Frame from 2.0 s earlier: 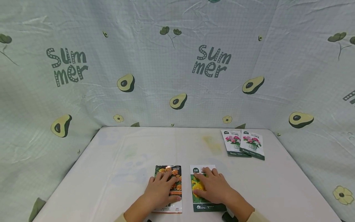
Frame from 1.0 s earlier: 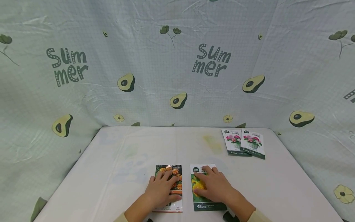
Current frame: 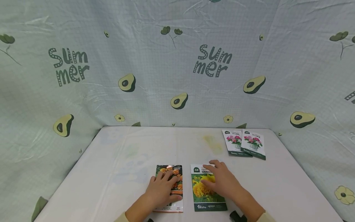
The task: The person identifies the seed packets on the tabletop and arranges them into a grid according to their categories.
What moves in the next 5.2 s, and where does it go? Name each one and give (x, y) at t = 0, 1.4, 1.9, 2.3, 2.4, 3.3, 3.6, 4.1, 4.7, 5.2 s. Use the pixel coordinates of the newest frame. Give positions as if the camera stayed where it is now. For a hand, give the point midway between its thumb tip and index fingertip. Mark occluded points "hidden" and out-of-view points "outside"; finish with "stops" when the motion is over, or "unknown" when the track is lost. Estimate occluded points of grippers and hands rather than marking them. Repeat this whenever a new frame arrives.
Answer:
right hand: (199, 174) (221, 146) (224, 139) (228, 136) (228, 136) (227, 136) (227, 137) stops

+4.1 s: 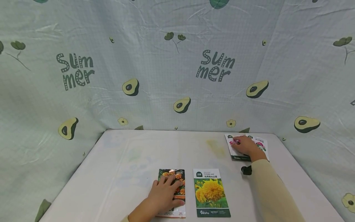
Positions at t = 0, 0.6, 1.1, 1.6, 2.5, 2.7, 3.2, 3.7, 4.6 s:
pink flower seed packet: (238, 147) (237, 148) (237, 147) (235, 147) (235, 147) (235, 147) (233, 147) (232, 147) (228, 147)
right hand: (230, 142) (228, 143) (227, 142) (224, 143) (223, 144) (223, 144) (222, 144) (221, 144) (217, 145)

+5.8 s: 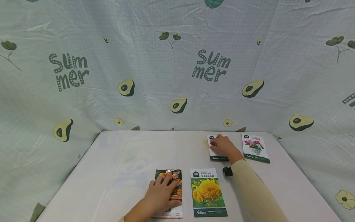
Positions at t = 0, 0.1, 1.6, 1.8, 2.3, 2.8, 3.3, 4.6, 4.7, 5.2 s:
pink flower seed packet: (219, 147) (218, 147) (209, 148) (208, 148) (205, 148) (203, 149) (201, 149) (194, 150) stops
right hand: (208, 145) (207, 145) (199, 146) (197, 146) (194, 146) (192, 146) (190, 147) (184, 148) stops

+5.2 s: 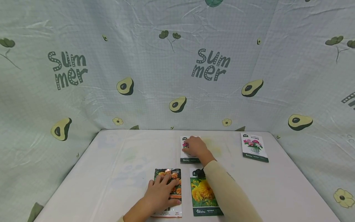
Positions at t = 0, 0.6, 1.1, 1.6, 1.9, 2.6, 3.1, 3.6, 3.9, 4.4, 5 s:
pink flower seed packet: (191, 149) (188, 149) (184, 149) (182, 149) (181, 149) (179, 149) (177, 149) (175, 150) (175, 150) (172, 150) (171, 150)
right hand: (181, 147) (178, 147) (175, 147) (173, 147) (171, 147) (169, 147) (168, 148) (166, 147) (165, 148) (163, 148) (162, 148)

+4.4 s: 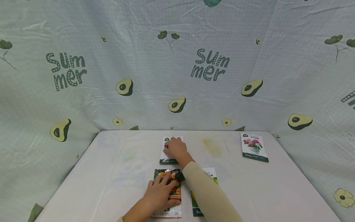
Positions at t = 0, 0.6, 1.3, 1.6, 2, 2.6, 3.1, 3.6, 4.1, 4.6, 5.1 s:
right hand: (162, 148) (161, 148) (160, 148) (160, 148) (160, 148) (160, 147) (160, 147) (160, 146) (165, 142) (176, 140) (191, 137)

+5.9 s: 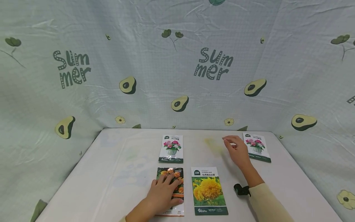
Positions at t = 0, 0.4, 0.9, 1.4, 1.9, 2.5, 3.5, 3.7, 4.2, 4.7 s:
pink flower seed packet: (257, 147) (257, 147) (257, 147) (257, 147) (256, 147) (256, 147) (256, 147) (255, 147) (252, 148) (248, 149)
right hand: (221, 139) (233, 139) (241, 139) (245, 140) (246, 141) (247, 142) (247, 144) (246, 144) (244, 144) (240, 145)

